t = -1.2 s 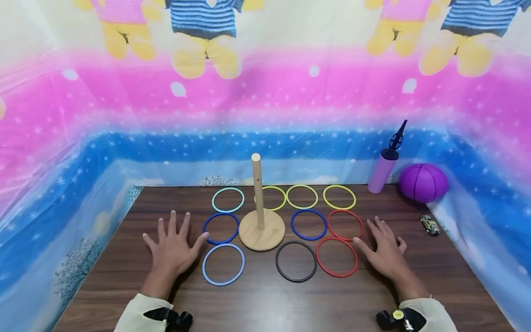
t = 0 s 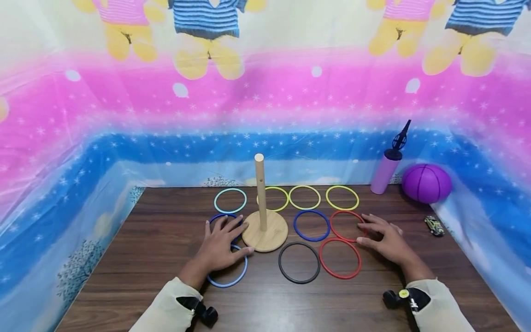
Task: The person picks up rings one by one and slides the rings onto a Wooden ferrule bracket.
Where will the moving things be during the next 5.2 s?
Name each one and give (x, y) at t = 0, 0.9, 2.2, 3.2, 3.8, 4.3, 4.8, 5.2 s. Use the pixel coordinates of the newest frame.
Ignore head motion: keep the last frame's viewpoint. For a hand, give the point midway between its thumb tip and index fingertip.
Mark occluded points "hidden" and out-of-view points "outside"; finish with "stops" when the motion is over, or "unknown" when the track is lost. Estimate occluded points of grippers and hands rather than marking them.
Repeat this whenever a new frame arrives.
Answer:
red plastic ring: (348, 226) (349, 227) (350, 227) (347, 209) (337, 200) (328, 193) (313, 173) (297, 159)
right hand: (348, 229) (350, 230) (349, 229) (347, 216) (337, 209) (330, 203) (316, 185) (301, 172)

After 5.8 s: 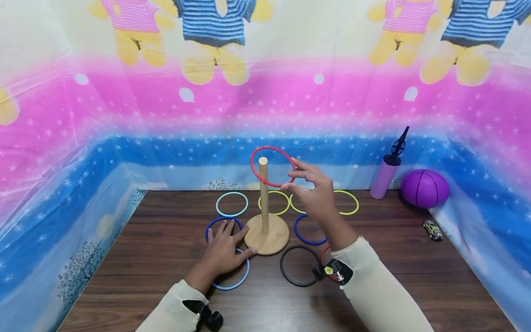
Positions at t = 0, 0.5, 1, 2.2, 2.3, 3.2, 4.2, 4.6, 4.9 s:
red plastic ring: (273, 167) (270, 190) (270, 211) (266, 231) stops
right hand: (278, 179) (275, 200) (274, 218) (269, 232) (268, 232) (279, 233) (326, 248) (332, 258) (335, 261)

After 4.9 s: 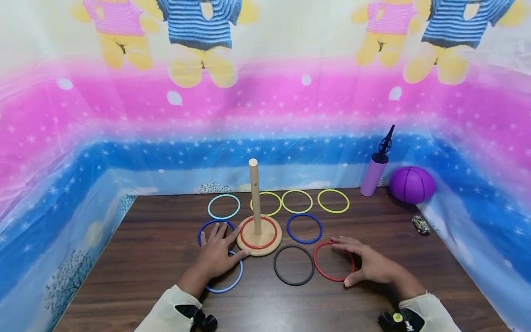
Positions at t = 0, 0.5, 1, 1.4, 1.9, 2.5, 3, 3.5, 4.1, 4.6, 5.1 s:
red plastic ring: (334, 261) (334, 262) (334, 258) (334, 246) (333, 221) (330, 194) (317, 180) (304, 160) (272, 157) (258, 175) (261, 197)
right hand: (327, 259) (330, 260) (329, 255) (330, 244) (328, 222) (325, 199) (313, 185) (300, 167) (271, 164) (259, 181) (260, 201)

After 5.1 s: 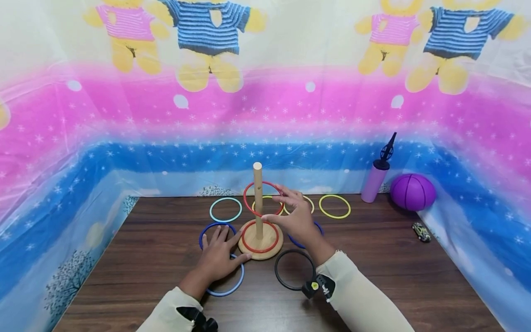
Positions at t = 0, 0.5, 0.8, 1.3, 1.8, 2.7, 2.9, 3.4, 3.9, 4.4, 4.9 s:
red plastic ring: (264, 200) (263, 212) (263, 214) (259, 226) (259, 234) stops
right hand: (263, 204) (260, 217) (259, 221) (256, 232) (257, 238) (257, 239) (257, 239) (259, 237) (279, 230) (295, 227) (304, 227)

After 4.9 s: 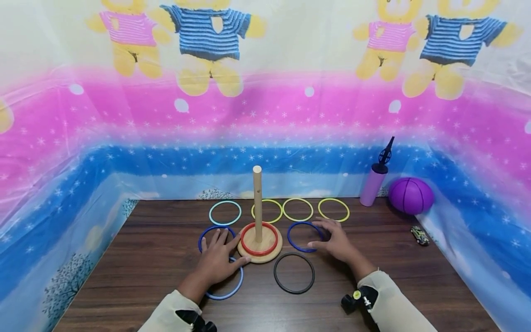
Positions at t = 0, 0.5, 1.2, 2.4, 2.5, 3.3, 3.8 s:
dark blue plastic ring: (305, 237) (305, 237) (305, 237) (304, 209) (305, 208) (303, 161) (278, 163)
right hand: (303, 230) (303, 235) (303, 235) (305, 211) (305, 209) (303, 167) (280, 167)

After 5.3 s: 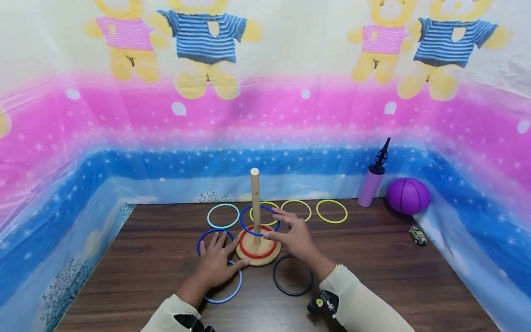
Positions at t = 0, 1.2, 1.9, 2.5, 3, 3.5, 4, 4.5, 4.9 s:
dark blue plastic ring: (260, 220) (259, 238) stops
right hand: (263, 221) (260, 240) (258, 242) (263, 236) (270, 236) stops

